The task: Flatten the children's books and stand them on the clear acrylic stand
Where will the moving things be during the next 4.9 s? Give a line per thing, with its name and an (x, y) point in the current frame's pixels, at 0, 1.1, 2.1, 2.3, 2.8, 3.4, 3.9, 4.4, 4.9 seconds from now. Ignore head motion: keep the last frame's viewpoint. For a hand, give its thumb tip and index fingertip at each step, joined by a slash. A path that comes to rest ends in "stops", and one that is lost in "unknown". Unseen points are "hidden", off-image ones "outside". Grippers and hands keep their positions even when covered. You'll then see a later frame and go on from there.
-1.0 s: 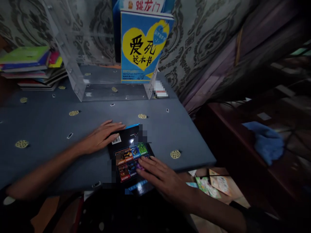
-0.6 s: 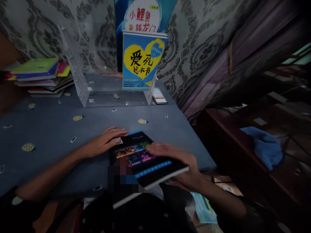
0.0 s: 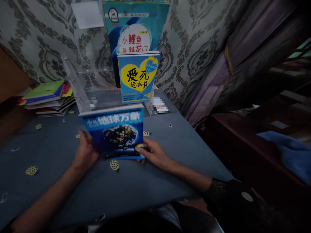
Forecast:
blue Earth book with black back cover: (116, 135) (124, 143) stops
left hand: (82, 124)/(109, 127) (114, 135)/(113, 127) (130, 126)/(135, 121) (128, 124)/(134, 119) (127, 124)/(133, 118) (129, 128)/(136, 123) (132, 140)/(139, 133) (135, 158)/(144, 149) (137, 166)/(147, 155)
right hand: (135, 147)/(136, 147) (133, 143)/(129, 135) (133, 143)/(128, 134) (132, 136)/(128, 127) (132, 131)/(127, 124) (135, 138)/(129, 129) (140, 150)/(133, 141) (145, 171)/(135, 160) (148, 176)/(137, 166)

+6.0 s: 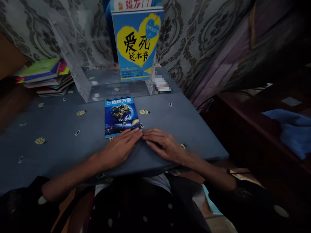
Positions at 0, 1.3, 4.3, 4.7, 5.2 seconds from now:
blue Earth book with black back cover: (122, 116) (122, 116) (131, 98) (125, 122) (125, 122)
left hand: (134, 144)/(145, 134) (105, 151)/(115, 142) unknown
right hand: (147, 142)/(137, 139) (107, 145)/(100, 135) (142, 106)/(137, 99) (141, 121)/(128, 118) (137, 121)/(129, 118)

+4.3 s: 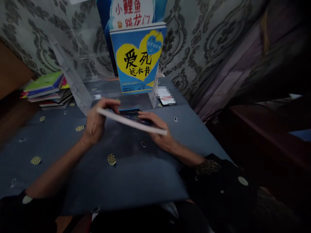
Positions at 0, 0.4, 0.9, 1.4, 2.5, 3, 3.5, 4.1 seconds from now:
blue Earth book with black back cover: (130, 119) (126, 140) stops
right hand: (143, 127)/(137, 119) (143, 138)/(129, 135) (139, 139)/(129, 135) (135, 140)/(129, 136) (138, 134)/(133, 133) (137, 136)/(132, 132) (137, 139)/(132, 132) (139, 140)/(133, 134)

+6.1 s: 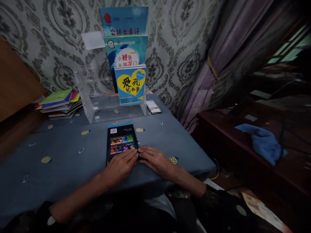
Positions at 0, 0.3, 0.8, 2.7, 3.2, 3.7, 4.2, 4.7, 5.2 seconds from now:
blue Earth book with black back cover: (122, 145) (122, 145) (122, 145) (116, 131) (119, 86) (130, 91) (131, 96) (129, 98) (132, 101)
left hand: (133, 161)/(139, 156) (126, 167)/(137, 161) (114, 163)/(115, 148) (102, 108)/(113, 115) unknown
right hand: (140, 160)/(137, 157) (139, 162)/(137, 157) (138, 167)/(133, 151) (127, 125)/(125, 117) (137, 73)/(134, 76) (143, 77)/(141, 83) (141, 84)/(140, 87) (141, 88)/(141, 89) (143, 90)/(143, 90)

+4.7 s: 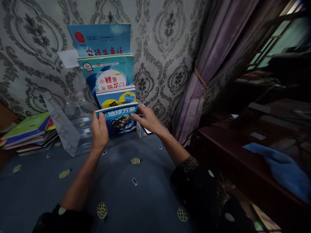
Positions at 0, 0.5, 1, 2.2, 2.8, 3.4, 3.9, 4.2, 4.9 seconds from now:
blue Earth book with black back cover: (119, 120) (122, 124) (122, 123) (122, 122) (122, 122) (123, 124) (124, 128) stops
left hand: (101, 112)/(106, 114) (110, 115)/(109, 115) (109, 117)/(105, 114) (107, 119)/(107, 117) (107, 119)/(105, 117) (109, 123)/(103, 117) (111, 126)/(109, 121) (113, 128)/(110, 121) (31, 132)/(30, 134)
right hand: (130, 114)/(131, 113) (133, 115)/(134, 114) (135, 114)/(138, 115) (136, 114)/(135, 116) (136, 114)/(135, 116) (138, 115)/(136, 108) (141, 121)/(137, 116) (142, 123)/(138, 116) (130, 149)/(117, 138)

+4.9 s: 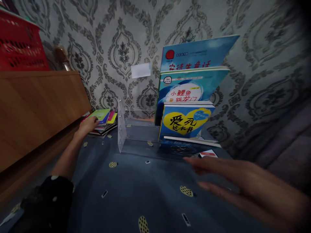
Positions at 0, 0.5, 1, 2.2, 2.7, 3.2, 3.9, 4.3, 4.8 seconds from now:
lime green book: (99, 115) (100, 115) (102, 115) (97, 176) (99, 174) (109, 186) (128, 210) outside (189, 230)
left hand: (100, 122)/(98, 123) (103, 121)/(100, 122) (100, 122)/(99, 122) (98, 162)/(97, 152) (93, 174)/(93, 162) unknown
right hand: (205, 183)/(186, 160) (192, 191)/(176, 164) (193, 187)/(177, 162) (170, 217)/(153, 189) (157, 211)/(150, 206) (158, 207)/(151, 205) (160, 209)/(153, 195) (186, 205)/(176, 195) (187, 206)/(177, 201)

